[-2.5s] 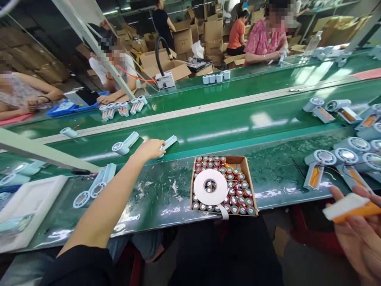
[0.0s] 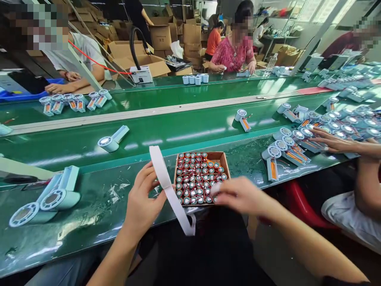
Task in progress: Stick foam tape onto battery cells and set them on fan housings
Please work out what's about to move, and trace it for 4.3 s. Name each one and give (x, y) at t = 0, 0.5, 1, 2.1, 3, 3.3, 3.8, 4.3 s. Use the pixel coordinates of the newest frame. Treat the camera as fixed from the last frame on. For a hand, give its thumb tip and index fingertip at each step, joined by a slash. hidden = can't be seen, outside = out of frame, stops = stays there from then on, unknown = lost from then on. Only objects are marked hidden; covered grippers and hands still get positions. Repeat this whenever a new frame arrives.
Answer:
white foam tape roll: (160, 167) (177, 177) (187, 176) (199, 189) (192, 179) stops
light blue fan housing: (113, 139) (113, 139) (113, 139) (113, 139) (113, 139) (162, 132) (190, 143) (191, 140)
orange battery cell: hidden (221, 161) (218, 168) (231, 193) (290, 174) (274, 176) (197, 137) hidden
left hand: (172, 183)/(168, 172) (178, 193)/(180, 184) (184, 193)/(189, 183) (185, 203)/(201, 194) (159, 142)/(156, 138) (161, 140)/(160, 137) (191, 139)/(187, 138) (195, 138)/(193, 133)
right hand: (215, 203)/(212, 198) (218, 160)/(216, 158) (213, 171)/(207, 164) (235, 204)/(242, 192) (280, 176)/(302, 160) (265, 180)/(281, 167) (198, 142)/(194, 135) (200, 146)/(200, 145)

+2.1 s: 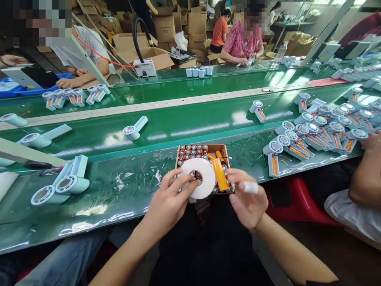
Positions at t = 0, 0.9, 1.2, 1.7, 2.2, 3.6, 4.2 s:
white foam tape roll: (197, 178) (192, 169) (192, 169) (192, 169) (192, 169) (167, 180) (185, 180)
light blue fan housing: (135, 129) (135, 129) (163, 123) (191, 134) (192, 131) (238, 115) (238, 115)
orange battery cell: (220, 174) (287, 163) (271, 167) (197, 128) hidden (245, 117) (245, 117)
orange battery cell: hidden hidden hidden hidden hidden (217, 156) (225, 174)
left hand: (184, 190)/(199, 182) (160, 133)/(158, 130) (162, 132)/(162, 129) (192, 131)/(188, 130) (195, 130)/(194, 125) (172, 196)/(172, 184) (176, 192)/(191, 183)
right hand: (231, 192)/(238, 180) (279, 166)/(302, 152) (264, 171)/(281, 160) (199, 135)/(195, 127) (201, 139)/(201, 137) (221, 150)/(218, 149) (220, 175)/(211, 159)

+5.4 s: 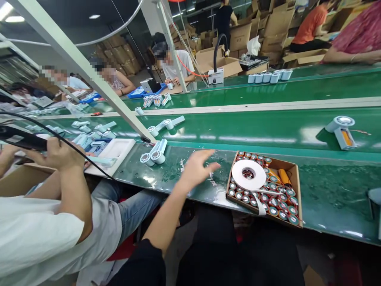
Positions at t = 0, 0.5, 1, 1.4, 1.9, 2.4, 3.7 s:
white foam tape roll: (249, 174) (249, 174) (249, 174) (249, 174) (249, 174) (243, 163) (258, 176)
light blue fan housing: (159, 153) (193, 137) (249, 139) (250, 136) (251, 134) (293, 121) (351, 121)
orange battery cell: hidden hidden (294, 142) (254, 136) hidden hidden hidden
left hand: (214, 164)/(209, 151) (193, 149)/(191, 143) (245, 141)/(244, 139) (251, 131)/(248, 129) (259, 127)/(254, 126) (235, 181)/(245, 173) (258, 198)/(257, 186)

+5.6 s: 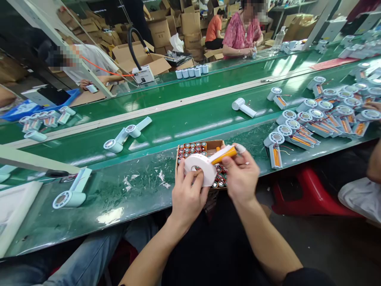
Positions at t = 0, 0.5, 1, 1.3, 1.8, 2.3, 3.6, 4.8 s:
white foam tape roll: (199, 170) (185, 163) (185, 163) (185, 163) (185, 163) (185, 163) (166, 162) (198, 165)
light blue fan housing: (138, 127) (138, 127) (183, 125) (184, 124) (190, 123) (190, 120) (219, 104) (219, 104)
orange battery cell: (225, 154) (266, 157) (263, 126) (183, 113) (192, 116) hidden (224, 107) (224, 107)
left hand: (205, 183)/(206, 175) (153, 130)/(150, 125) (179, 133)/(182, 131) (185, 126)/(183, 125) (189, 129)/(188, 127) (193, 120)/(190, 120) (171, 178)/(168, 167) (199, 177)/(204, 166)
right hand: (232, 150)/(240, 140) (265, 162)/(276, 152) (267, 130)/(277, 118) (189, 124)/(186, 118) (196, 122)/(194, 119) (195, 127)/(196, 124) (205, 152)/(200, 146) (231, 152)/(231, 139)

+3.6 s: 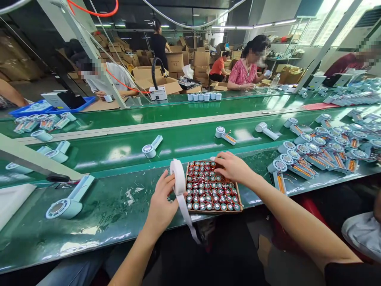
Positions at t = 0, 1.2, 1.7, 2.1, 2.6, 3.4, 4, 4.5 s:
white foam tape roll: (177, 176) (210, 183) (203, 176) (201, 181) (201, 181) (203, 179) (186, 174) (193, 179)
light blue fan housing: (152, 147) (152, 147) (152, 147) (184, 141) (206, 150) (222, 132) (244, 130) (244, 130)
orange battery cell: hidden (248, 175) (294, 167) (286, 180) (213, 143) (233, 137) (248, 133) (248, 133)
left hand: (184, 193)/(182, 182) (214, 195)/(221, 184) (204, 184)/(203, 174) (184, 146)/(180, 144) (201, 153)/(201, 152) (204, 196)/(208, 181) (187, 186)/(190, 177) (190, 193)/(198, 181)
right hand: (217, 170)/(212, 164) (249, 173)/(246, 161) (296, 167)/(303, 159) (287, 180)/(291, 174) (212, 148)/(210, 142) (224, 136)/(224, 135) (217, 214)/(219, 218) (230, 158)/(230, 151)

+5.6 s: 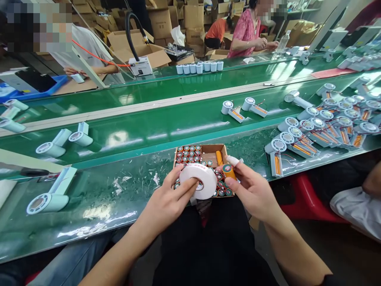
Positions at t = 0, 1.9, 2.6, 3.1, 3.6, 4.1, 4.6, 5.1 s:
white foam tape roll: (198, 181) (192, 170) (192, 170) (186, 160) (167, 169) (182, 181) (195, 174) (220, 175)
light blue fan housing: (81, 134) (182, 127) (187, 119) (220, 108) (232, 116) stops
orange battery cell: (229, 173) (204, 119) hidden hidden (238, 121) stops
orange battery cell: hidden hidden hidden hidden (223, 156) (238, 158) (226, 169) (257, 167)
left hand: (185, 191)/(199, 188) (205, 125)/(203, 121) (188, 116)/(188, 117) (184, 177)/(187, 167) (165, 183)/(168, 176) (168, 196)/(182, 189) (190, 195)/(200, 188) (213, 189)/(218, 177)
right hand: (228, 180)/(223, 160) (198, 119)/(199, 113) (188, 128)/(191, 123) (219, 116)/(219, 118) (204, 193)/(204, 187) (241, 150)/(234, 139) (223, 173)/(226, 156) (256, 165)/(269, 157)

